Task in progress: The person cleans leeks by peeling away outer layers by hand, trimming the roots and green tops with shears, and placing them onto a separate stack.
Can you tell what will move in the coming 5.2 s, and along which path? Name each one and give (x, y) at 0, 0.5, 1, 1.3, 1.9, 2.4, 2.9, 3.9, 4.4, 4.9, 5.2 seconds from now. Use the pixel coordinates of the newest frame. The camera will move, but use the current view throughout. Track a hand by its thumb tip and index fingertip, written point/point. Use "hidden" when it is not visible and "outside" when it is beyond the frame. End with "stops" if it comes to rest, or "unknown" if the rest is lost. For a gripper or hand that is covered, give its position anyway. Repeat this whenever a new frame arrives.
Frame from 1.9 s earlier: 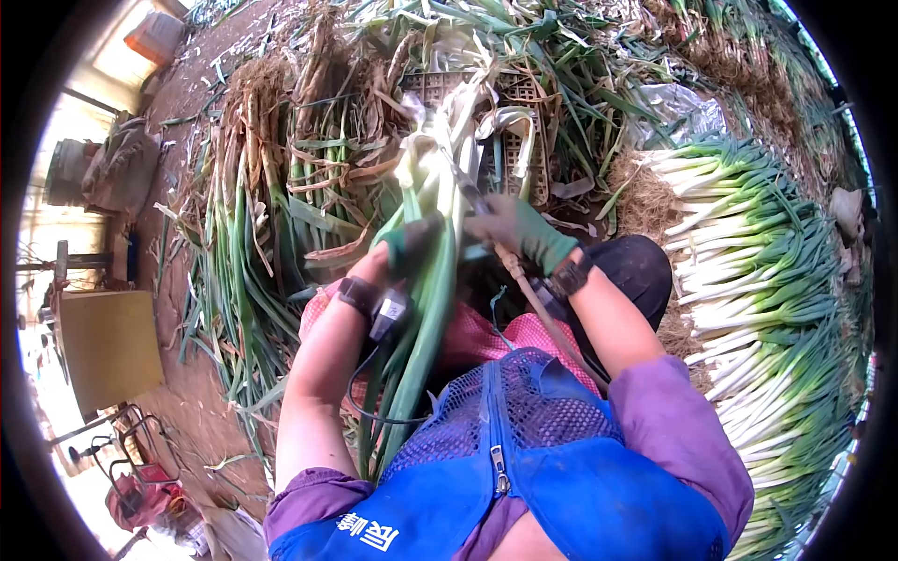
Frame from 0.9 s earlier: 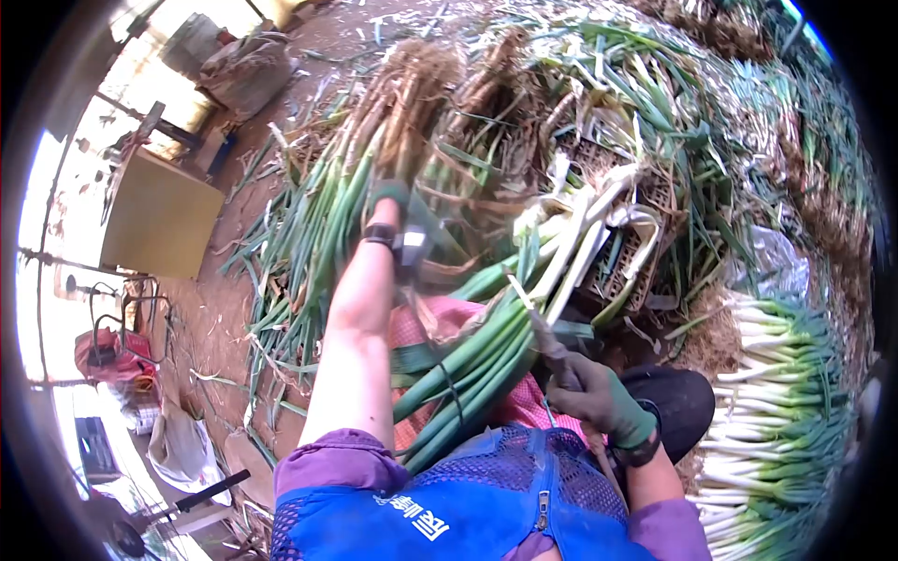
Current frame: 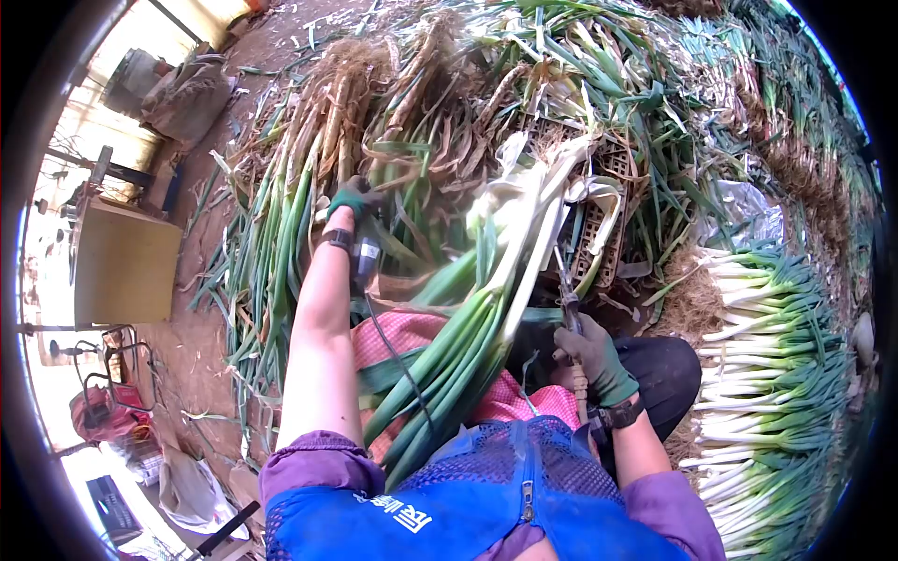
metal trimming tool with hose: (570, 309) (574, 311) (570, 317) (577, 314) (573, 334) (531, 348) (521, 347) (551, 311) (565, 289) (539, 212) (598, 255)
leek with brown outer skin: (386, 147) (393, 140) (374, 152) (201, 126) (475, 253) (466, 262) (460, 256) (444, 266) (480, 245) (475, 239) (407, 198)
left hand: (381, 196)/(364, 185) (389, 175)/(374, 159) (374, 176)/(375, 169) (222, 49)/(225, 51) (499, 236)/(492, 224) (465, 263)/(476, 254) (450, 252)/(464, 245) (437, 252)/(440, 234) (504, 245)/(484, 213) (494, 244)/(486, 233) (445, 182)/(440, 182)
right hand: (561, 331)/(563, 330) (563, 337)/(567, 335) (558, 338)/(564, 330) (565, 340)/(567, 330) (557, 366)/(560, 363) (526, 392)/(535, 378) (523, 390)/(535, 376) (541, 347)/(555, 340) (555, 309)/(570, 297) (529, 230)/(537, 235) (580, 252)/(591, 253)

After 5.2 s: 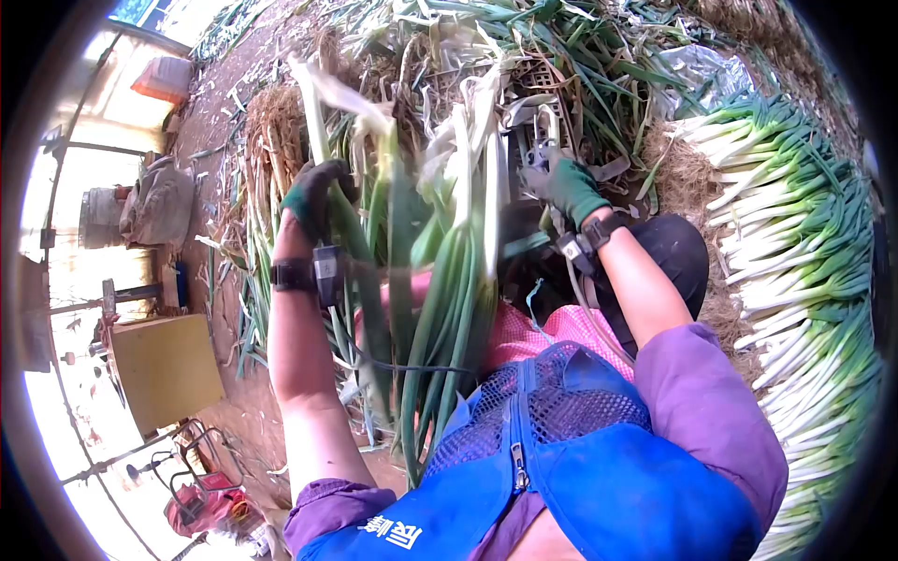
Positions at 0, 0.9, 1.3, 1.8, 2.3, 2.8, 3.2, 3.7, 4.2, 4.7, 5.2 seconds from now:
bunch of leeks: (467, 236) (434, 233) (412, 236) (342, 281) (205, 269) (211, 290) (207, 332) (275, 347) (200, 337) (262, 286) (236, 252)
metal trimming tool with hose: (540, 165) hidden hidden hidden (489, 219) (478, 199) (501, 169) (507, 163) (513, 157) stops
left hand: (356, 169)/(356, 171) (421, 244)/(431, 228) (387, 216)/(403, 208) (354, 239)/(357, 226) (198, 227)/(195, 206) (195, 247)/(196, 232) (194, 306)/(189, 254) (287, 369)/(278, 285) (186, 305)/(178, 284) (258, 256)/(258, 229) (234, 191)/(240, 155)
right hand: (518, 170)/(535, 167) (457, 191)/(437, 183) (425, 193)/(411, 190) (450, 236)/(438, 225) (504, 229)/(477, 196) (500, 224)/(513, 191) (536, 177)/(537, 176) (369, 11)/outside (461, 173)/(472, 169) (443, 158)/(454, 157) (396, 69)/(383, 83)

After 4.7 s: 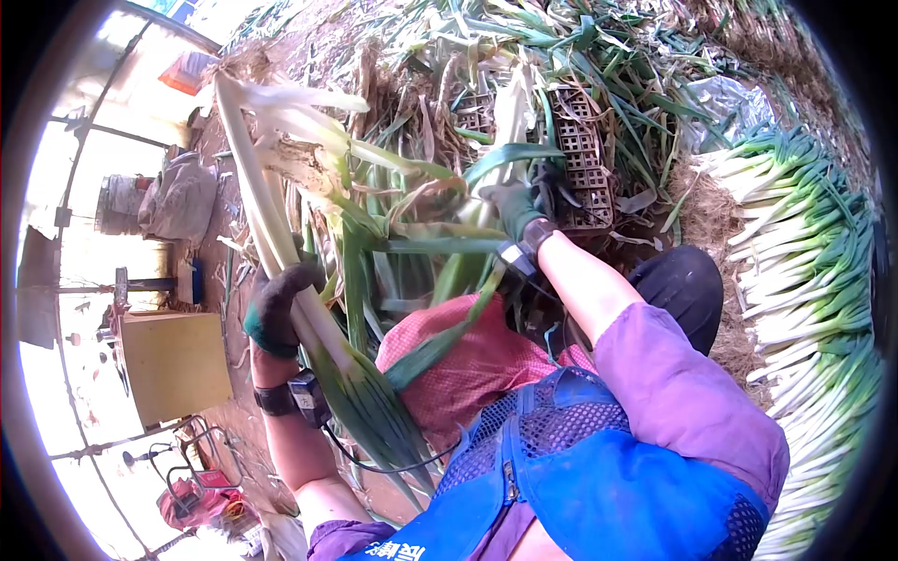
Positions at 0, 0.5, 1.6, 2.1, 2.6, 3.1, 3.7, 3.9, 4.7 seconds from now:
bunch of leeks: (302, 302) (291, 271) (386, 303) (384, 352) (494, 376) (421, 395) (343, 341) (367, 331) (436, 340)
loose outer leek leaves: hidden hidden (520, 159) (546, 111) (651, 108) (754, 95) (755, 339) (734, 236) hidden
left hand: (303, 271)/(300, 242) (299, 207)/(302, 166) (412, 299)/(430, 263) (405, 368)/(434, 285) (517, 431)/(534, 381) (444, 436)/(436, 379) (364, 346)/(353, 319) (399, 349)/(377, 314) (460, 362)/(426, 329)
right hand: (483, 183)/(492, 182) (456, 93)/(440, 106) outside/(497, 9) (522, 127)/(559, 21) (535, 37)/(542, 20) unknown

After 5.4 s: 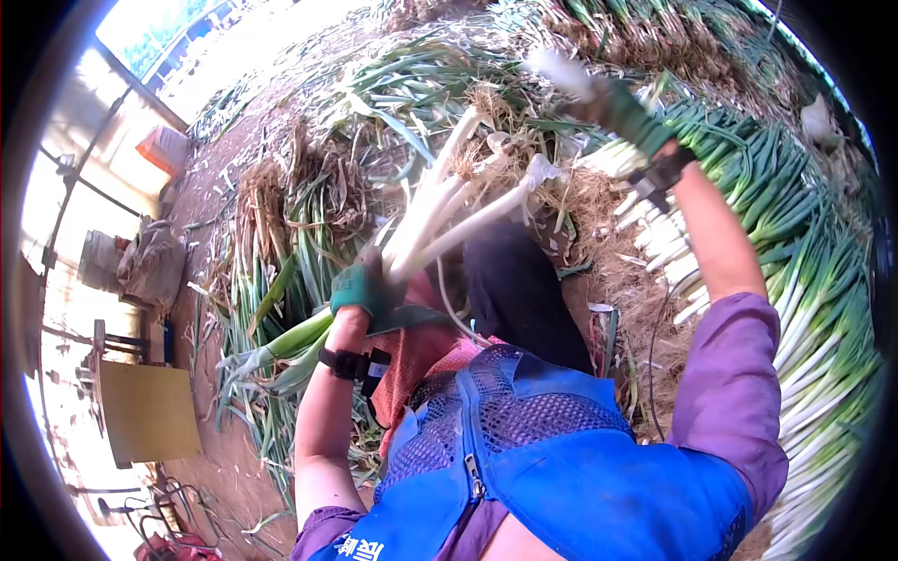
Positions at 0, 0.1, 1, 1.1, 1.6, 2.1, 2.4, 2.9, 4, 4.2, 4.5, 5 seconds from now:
bunch of leeks: (400, 259) (404, 259) (421, 256) (418, 256) (420, 253) (419, 240) (413, 246) (365, 231) (279, 263) (212, 260) (121, 257) (135, 238)
left hand: (401, 283)/(383, 253) (403, 283)/(386, 251) (420, 279)/(401, 252) (419, 279)/(400, 253) (423, 271)/(405, 247) (434, 261)/(414, 234) (419, 269)/(405, 235) (394, 245)/(382, 217) (286, 222)/(304, 204) unknown
right hand: (567, 117)/(562, 81) (514, 169)/(511, 124) (506, 112)/(501, 114) (519, 115)/(512, 110) (582, 170)/(583, 176) (562, 138)/(558, 134) (663, 225)/(666, 222) (481, 122)/(469, 104) (186, 163)/(177, 168) unknown

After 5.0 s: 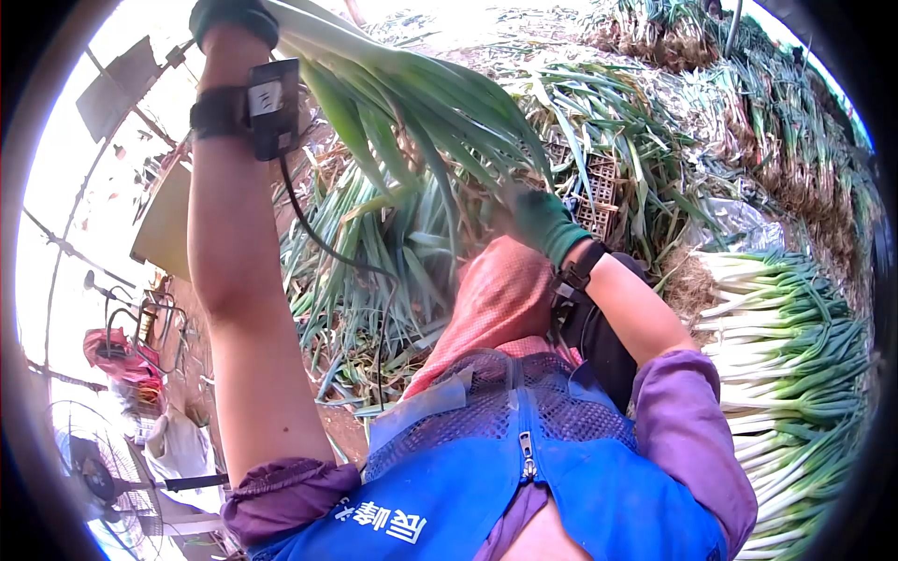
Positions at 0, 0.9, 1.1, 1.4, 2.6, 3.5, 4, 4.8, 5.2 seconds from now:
bunch of leeks: (344, 56) (405, 85) (432, 70) (453, 73) (381, 94) (628, 217) (626, 305) stops
left hand: outside outside outside outside (306, 5)/(303, 8) (632, 232)/(623, 203) (620, 329)/(629, 284) (610, 328)/(624, 289) (615, 308)/(613, 287)
right hand: (476, 209)/(486, 194) (551, 202)/(562, 196) (470, 200)/(479, 175) (480, 165)/(509, 132) (594, 249)/(594, 251) (654, 218)/(643, 179) (687, 349)/(693, 322) (661, 331)/(665, 292) (672, 337)/(674, 303)

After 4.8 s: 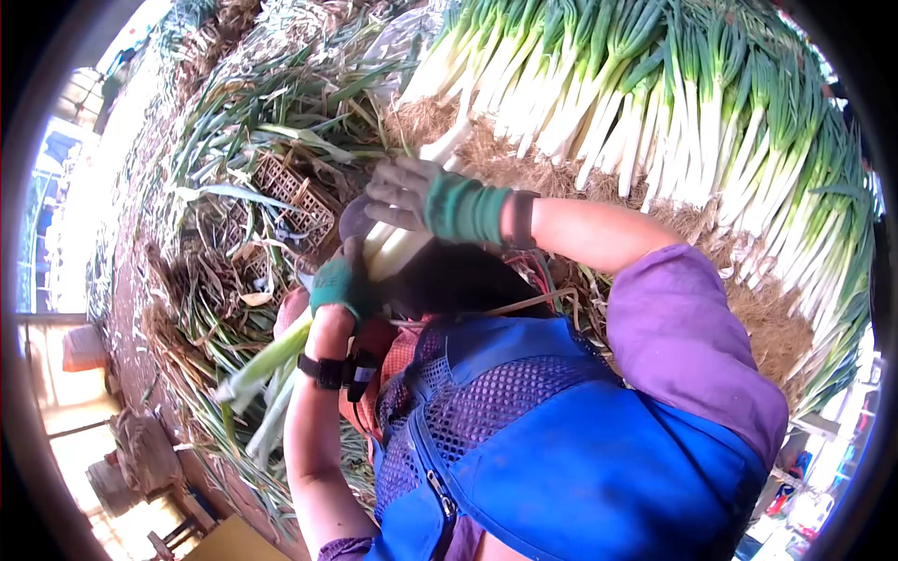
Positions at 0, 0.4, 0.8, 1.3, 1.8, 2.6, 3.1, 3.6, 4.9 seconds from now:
bunch of leeks: (382, 252) (378, 266) (374, 264) hidden (823, 170) (801, 197) (806, 203) stops
left hand: (394, 280)/(361, 244) (370, 274)/(351, 259) (377, 315)/(341, 259) unknown
right hand: (421, 223)/(378, 201) (436, 208)/(396, 194) (436, 228)/(406, 213) (807, 97)/(818, 85) (783, 205)/(797, 208) (774, 210)/(796, 226) (773, 282)/(777, 303) (757, 245)/(778, 244) (753, 241)/(761, 249)

